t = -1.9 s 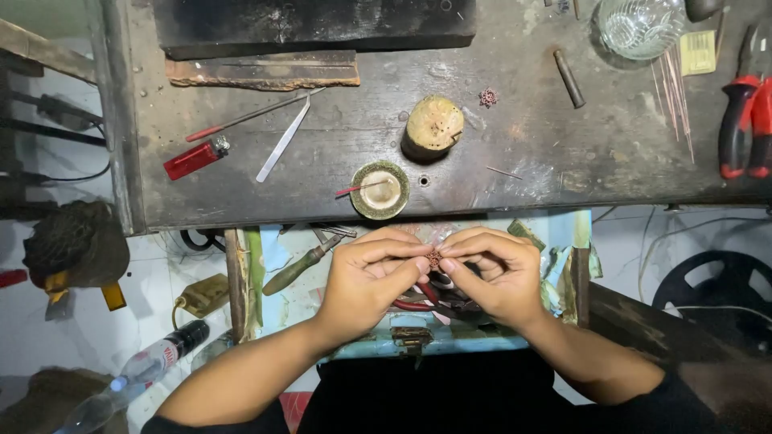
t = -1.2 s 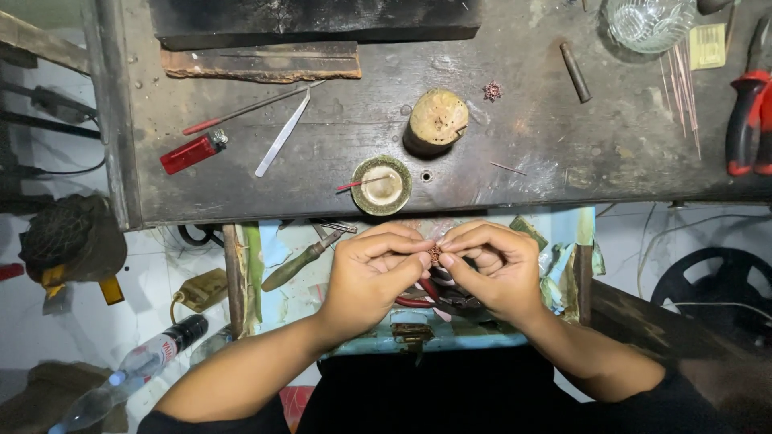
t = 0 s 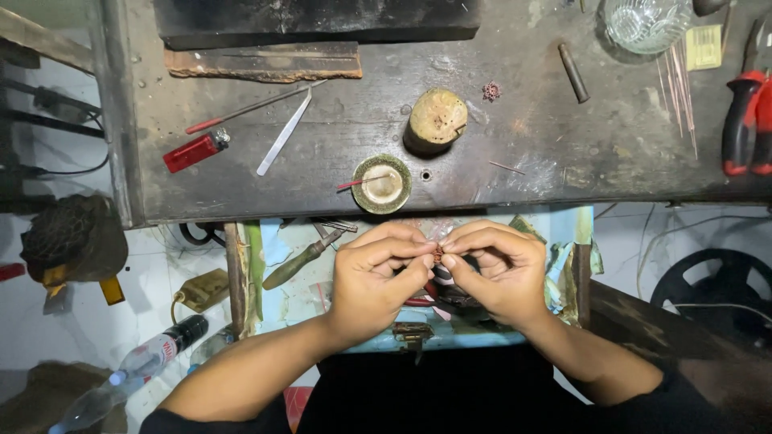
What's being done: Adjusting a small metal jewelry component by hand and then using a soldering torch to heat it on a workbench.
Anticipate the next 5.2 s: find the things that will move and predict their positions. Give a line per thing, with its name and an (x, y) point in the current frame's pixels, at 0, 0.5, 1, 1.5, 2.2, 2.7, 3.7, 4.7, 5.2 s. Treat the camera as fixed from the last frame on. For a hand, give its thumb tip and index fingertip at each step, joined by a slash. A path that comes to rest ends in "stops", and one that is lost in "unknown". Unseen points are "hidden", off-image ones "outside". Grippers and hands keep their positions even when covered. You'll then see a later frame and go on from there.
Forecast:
copper filigree jewelry piece: (438, 254) (443, 251) (457, 189) (451, 189) (450, 202) (456, 211) (449, 205) stops
left hand: (431, 258)/(433, 244) (435, 255)/(438, 241) (444, 192)/(447, 172) (445, 208)/(445, 181) (444, 209)/(445, 192) (448, 218)/(450, 203) (446, 219)/(444, 193) (444, 221)/(443, 200) (443, 221)/(442, 200)
right hand: (440, 256)/(449, 250) (447, 251)/(455, 247) (467, 189)/(475, 184) (463, 199)/(470, 194) (455, 208)/(464, 198) (457, 219)/(468, 221) (454, 213)/(462, 208) (456, 214)/(466, 219) (454, 212)/(464, 216)

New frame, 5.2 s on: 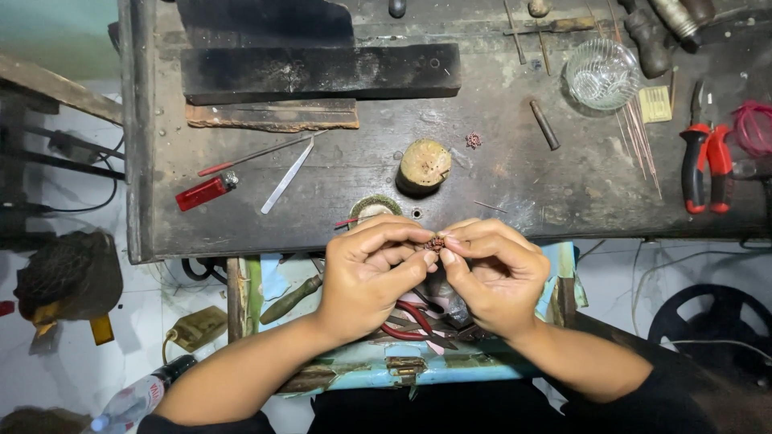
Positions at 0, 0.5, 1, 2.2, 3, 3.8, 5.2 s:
copper filigree jewelry piece: (437, 244) (433, 232) (429, 227) (492, 200) (519, 206) (512, 201) (504, 201)
left hand: (430, 256)/(429, 236) (429, 249)/(426, 223) (422, 240)/(420, 215) (466, 201)/(477, 190) (495, 232)/(492, 219) (486, 200)/(514, 200) (483, 190)/(515, 195)
right hand: (440, 247)/(449, 251) (439, 238)/(444, 236) (440, 237)/(441, 225) (515, 202)/(505, 183) (545, 205)/(551, 160) (533, 220)/(571, 176) (508, 226)/(587, 190)

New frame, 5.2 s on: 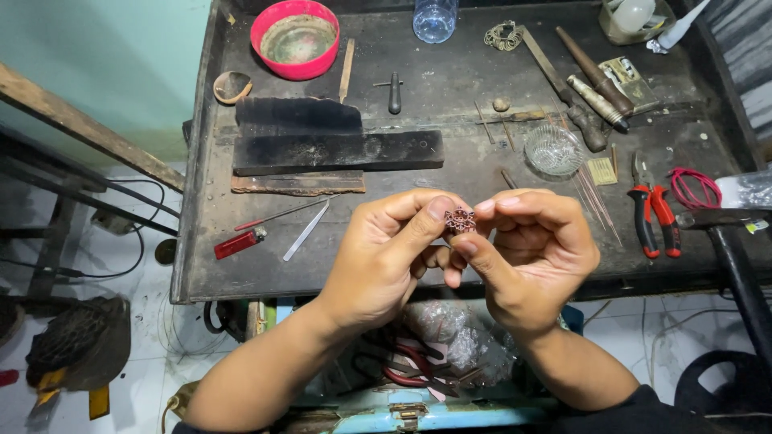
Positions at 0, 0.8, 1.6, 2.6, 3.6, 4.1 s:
copper filigree jewelry piece: (460, 221) (456, 229) (453, 233) (442, 277) (420, 293) (420, 293)
left hand: (444, 212)/(469, 218) (442, 219)/(458, 227) (424, 221)/(439, 221) (427, 286)/(434, 271) (412, 300)/(414, 292) (413, 303)/(414, 295)
right hand: (464, 237)/(510, 211) (465, 245)/(473, 218) (458, 249)/(469, 226) (444, 295)/(455, 273) (428, 301)/(431, 293) (427, 303)/(432, 296)

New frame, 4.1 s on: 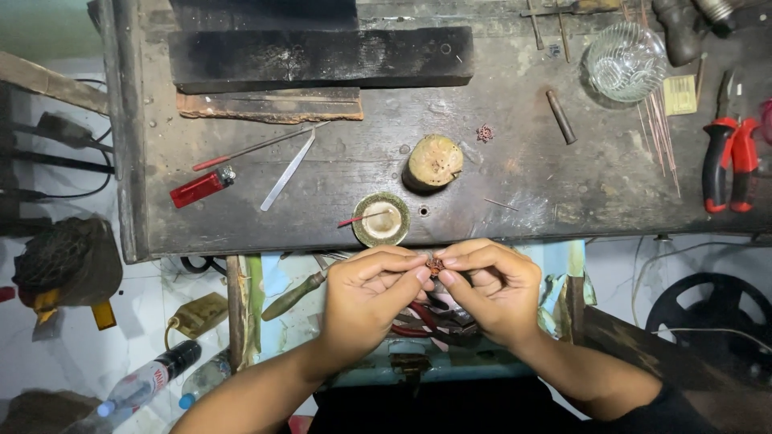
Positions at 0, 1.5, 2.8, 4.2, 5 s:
left hand: (425, 277)/(427, 267) (432, 280)/(432, 269) (416, 274)/(421, 256) (421, 266)/(422, 250) (417, 267)/(419, 248)
right hand: (441, 275)/(448, 268) (446, 276)/(455, 275) (429, 286)/(444, 275) (433, 272)/(439, 255) (434, 268)/(439, 263)

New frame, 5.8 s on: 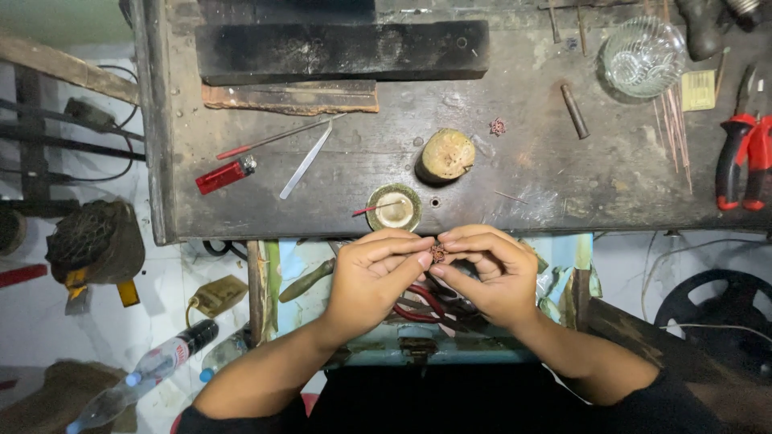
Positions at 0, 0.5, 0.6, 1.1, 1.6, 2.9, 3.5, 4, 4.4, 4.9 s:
copper filigree jewelry piece: (438, 253) (438, 261) (440, 263) (438, 263) (438, 262) (457, 226) (463, 218) stops
thin red-handled needle applicator: (374, 209) (374, 209) (374, 209) (374, 209) (374, 209) (376, 207) (364, 200) (399, 200) (397, 183) (384, 198)
left hand: (431, 258)/(431, 240) (431, 266)/(435, 248) (427, 267)/(433, 253) (425, 266)/(429, 252) (424, 264)/(428, 252) (361, 215)/(355, 204) (357, 207)/(357, 207) (372, 214)/(377, 200) (398, 193)/(385, 182) (385, 178)/(391, 177)
right hand: (434, 266)/(447, 247) (431, 271)/(443, 248) (432, 273)/(443, 252) (430, 274)/(436, 255) (429, 272)/(436, 252) (453, 238)/(460, 214) (460, 233)/(469, 208) stops

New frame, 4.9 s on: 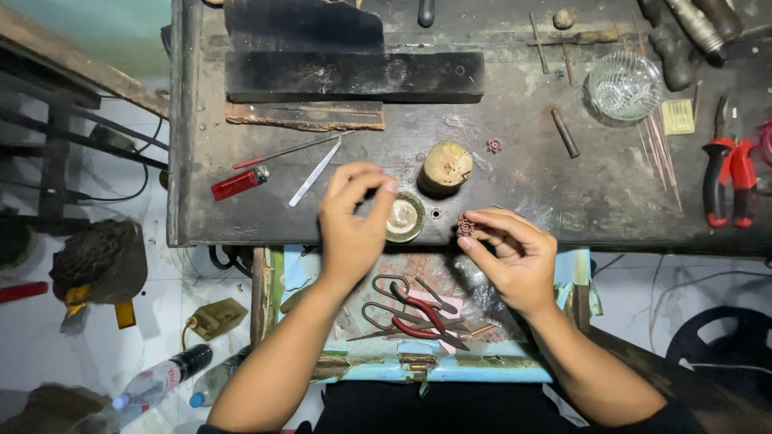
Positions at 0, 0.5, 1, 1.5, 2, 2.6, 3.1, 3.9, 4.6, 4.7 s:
copper filigree jewelry piece: (466, 227) (467, 225) (471, 224) (470, 227) (468, 229) (461, 232) (463, 230) (457, 243) (443, 257) (442, 258)
small green ceramic cup: (402, 217) (402, 217) (400, 201) (398, 203) (395, 210) (396, 216) (402, 212) stops
thin red-handled needle applicator: (386, 204) (373, 218) (376, 211) (373, 210) (367, 216) (359, 201) (352, 187) (363, 194) (431, 240) (438, 241)
left hand: (389, 185)/(394, 184) (409, 246)/(383, 186) (416, 224)/(390, 177) (412, 226)/(385, 179) (406, 234)/(383, 185) (410, 242)/(383, 195) (363, 203)/(357, 172) (351, 193)/(365, 185) (427, 262)/(429, 250) (429, 265)/(430, 252)
right hand: (462, 241)/(472, 216) (463, 240)/(474, 215) (468, 238)/(478, 214) (465, 241)/(474, 216) (463, 242)/(474, 217) (458, 244)/(466, 219) (458, 244)/(467, 219) (450, 255)/(459, 231) (438, 271)/(446, 247) (438, 272)/(446, 248)

